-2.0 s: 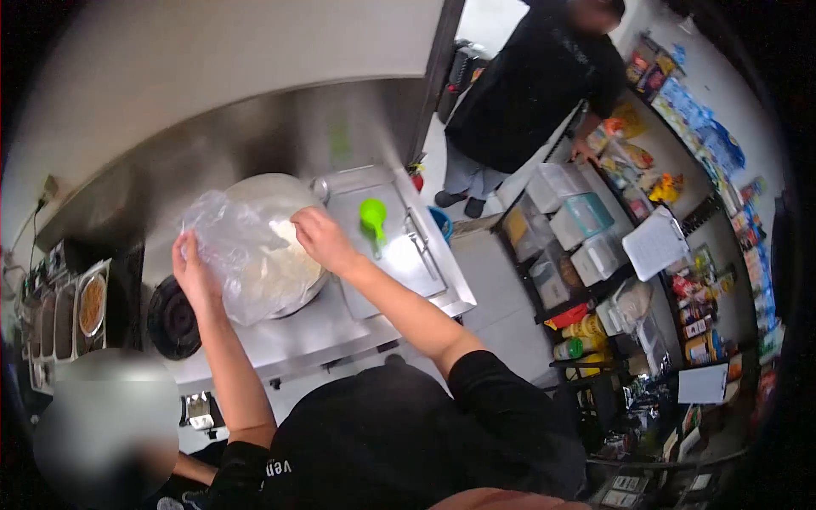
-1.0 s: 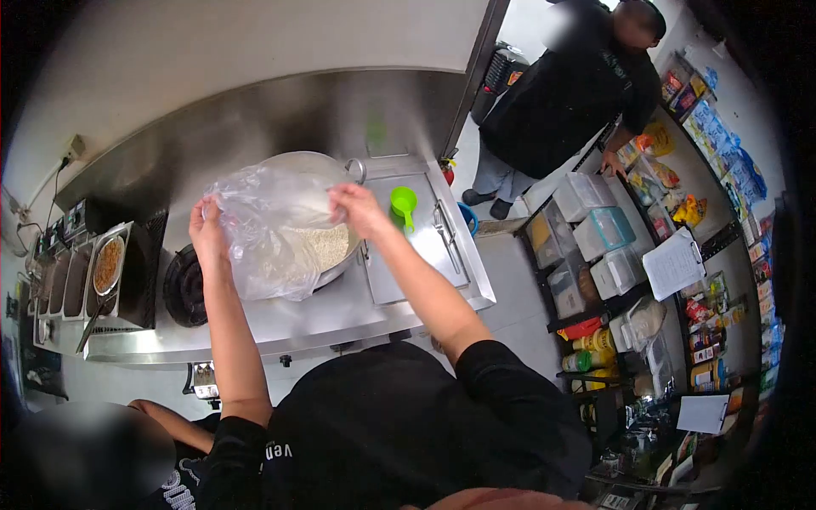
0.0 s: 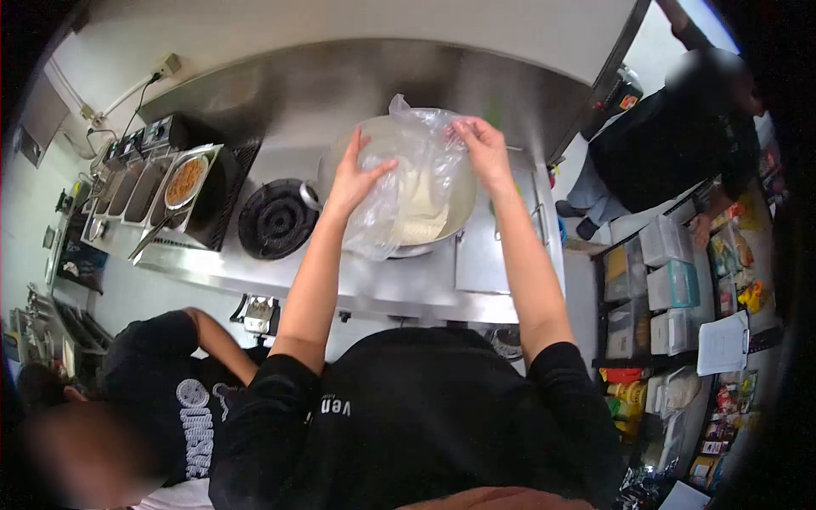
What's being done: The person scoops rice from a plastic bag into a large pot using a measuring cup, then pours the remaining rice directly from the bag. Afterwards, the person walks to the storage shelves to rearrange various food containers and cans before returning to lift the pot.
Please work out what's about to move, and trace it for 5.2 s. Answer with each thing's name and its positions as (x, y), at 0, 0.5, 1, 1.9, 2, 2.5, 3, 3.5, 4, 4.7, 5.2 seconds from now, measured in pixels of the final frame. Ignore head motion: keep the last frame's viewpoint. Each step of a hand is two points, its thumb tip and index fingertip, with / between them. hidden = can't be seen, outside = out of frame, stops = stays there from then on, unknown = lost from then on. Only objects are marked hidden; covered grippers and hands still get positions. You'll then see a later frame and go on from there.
clear plastic bag: (405, 176) (424, 180) (428, 169) (394, 189) (389, 195) (407, 171) (426, 146) (447, 158) (454, 177) (456, 190) (438, 183)
left hand: (393, 163)/(361, 127) (408, 171)/(411, 151) (388, 169)/(379, 159) (350, 130)/(361, 134) (343, 124)/(357, 128) (326, 118)/(339, 108) (412, 185)/(401, 175) (367, 209)/(364, 204) (404, 204)/(353, 169) (437, 215)/(377, 152) (463, 233)/(411, 163)
right hand: (452, 127)/(449, 123) (467, 124)/(466, 109) (529, 107)/(523, 99) (451, 123)/(448, 118) (451, 124)/(443, 120) (417, 143)/(414, 137) (464, 118)/(452, 114) (489, 117)/(483, 114) (466, 151)/(456, 132) (452, 165)/(437, 145) (447, 161)/(430, 153)

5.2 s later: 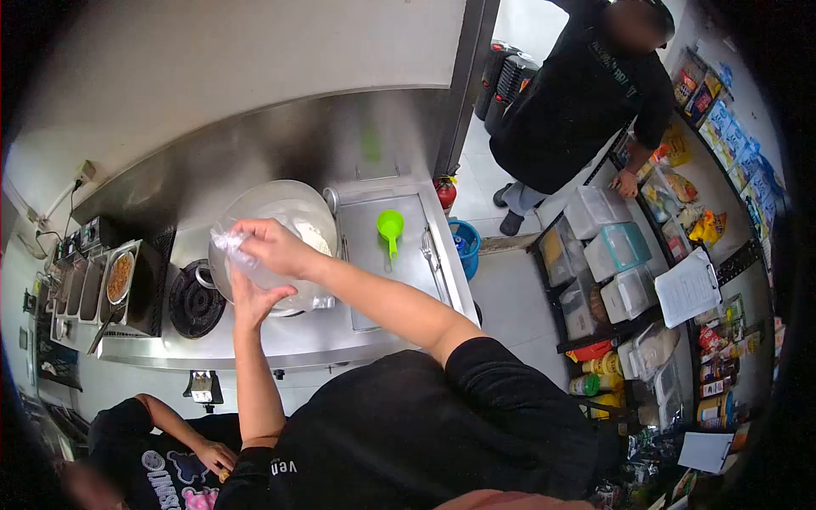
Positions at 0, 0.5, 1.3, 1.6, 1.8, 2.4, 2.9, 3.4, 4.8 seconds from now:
clear plastic bag: (252, 259) (279, 266) (258, 290) (271, 288) (346, 279) (400, 310) (420, 300) (459, 293) (433, 311)
left hand: (294, 292)/(242, 243) (302, 271)/(294, 259) (221, 263)/(239, 251) (215, 259)/(235, 244) (289, 258)/(290, 251) (378, 278)/(380, 277) (401, 273)/(395, 271) (418, 264)/(433, 272) (407, 285)/(412, 284)
right hand: (242, 243)/(229, 241) (269, 212)/(256, 207) (284, 312)/(271, 283) (295, 339)/(296, 284) (315, 305)/(320, 262) (412, 280)/(367, 269) (417, 269)/(412, 263) (430, 278)/(432, 271) (423, 317)/(424, 301)

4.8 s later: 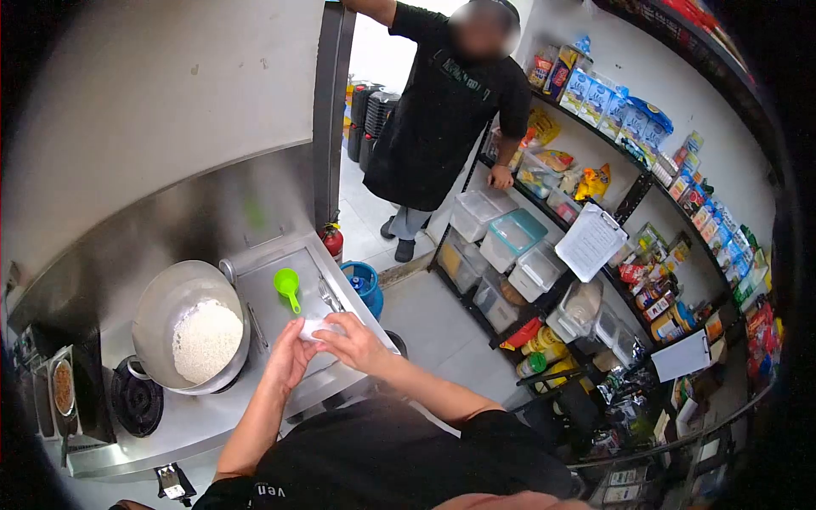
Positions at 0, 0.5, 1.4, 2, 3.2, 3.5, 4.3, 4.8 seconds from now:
clear plastic bag: (314, 329) (322, 348) (318, 339) hidden (295, 326) stops
left hand: (304, 325)/(308, 323) (302, 328)/(321, 321) (296, 317)/(298, 305) (358, 392)/(347, 387) (225, 348)/(208, 340) (243, 346)/(226, 337) (244, 350)/(229, 338) (244, 353)/(229, 340)
right hand: (326, 347)/(319, 332) (323, 354)/(318, 341) (322, 322)/(317, 309) (309, 331)/(302, 332) (367, 368)/(342, 359) (447, 396)/(425, 364) (612, 444)/(601, 437) (653, 436)/(667, 421)

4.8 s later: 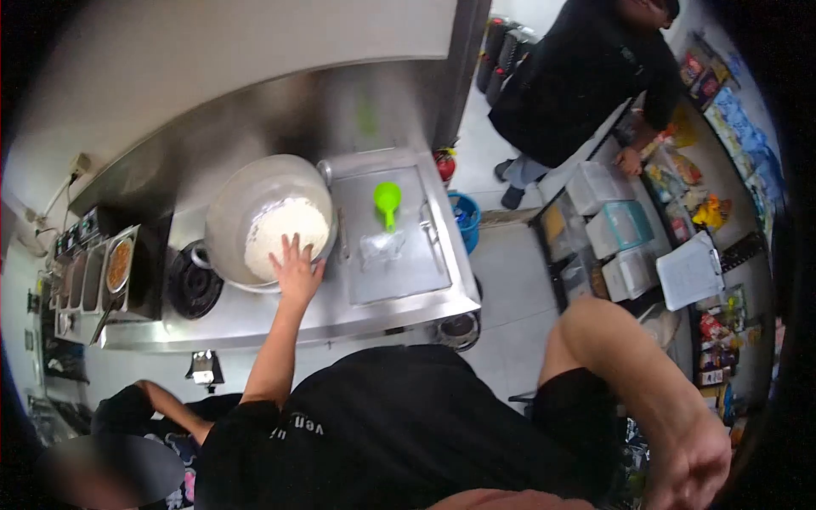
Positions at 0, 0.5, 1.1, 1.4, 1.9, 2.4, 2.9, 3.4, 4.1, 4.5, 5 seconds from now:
left hand: (321, 263)/(309, 247) (321, 263)/(311, 243) (322, 262)/(313, 241) (324, 262)/(313, 240) (326, 257)/(315, 251) (294, 245)/(273, 234) (313, 279)/(287, 262) (454, 297)/(453, 267) (614, 415)/(634, 397) (628, 434)/(647, 421) (661, 446)/(676, 437)

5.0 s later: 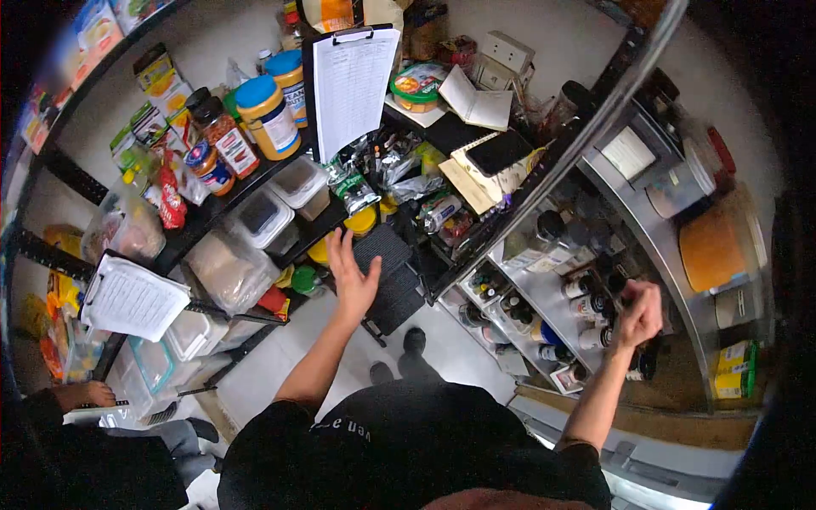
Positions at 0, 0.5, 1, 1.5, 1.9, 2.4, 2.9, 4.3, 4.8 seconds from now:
black folding step stool: (389, 274) (389, 274) (389, 274) (378, 277) (378, 277) (377, 272) (377, 271) stops
left hand: (374, 260)/(349, 234) (427, 175)/(409, 149) (421, 206)/(413, 180) (343, 282)/(340, 262) (343, 287)/(342, 280) (349, 274)/(340, 275) (350, 275)/(342, 275) (351, 270)/(340, 271) (352, 277)/(340, 278)
right hand: (645, 290)/(634, 287) (699, 231)/(673, 220) (691, 219)/(665, 217) (689, 210)/(663, 211) (684, 207)/(661, 211) (678, 198)/(657, 203) (676, 198)/(658, 210) (675, 194)/(657, 206) (673, 191)/(661, 206)

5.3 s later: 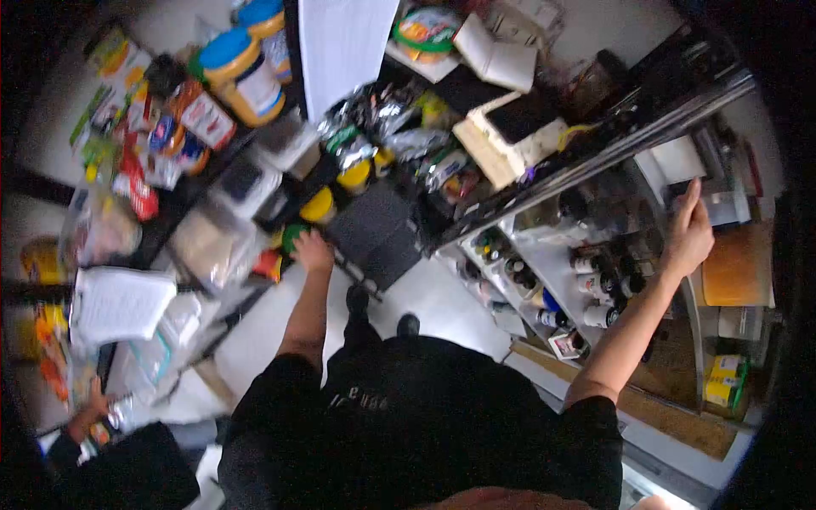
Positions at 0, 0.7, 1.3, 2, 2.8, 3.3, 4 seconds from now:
black folding step stool: (372, 238) (368, 266) (357, 252) stops
left hand: (326, 242)/(314, 232) (315, 285)/(307, 275) (138, 66)/(77, 55) unknown
right hand: (696, 183)/(687, 198) (694, 191)/(686, 205) (688, 183)/(684, 204) (695, 191)/(689, 219) (697, 202)/(691, 226) (699, 193)/(690, 220) (697, 201)/(691, 227)

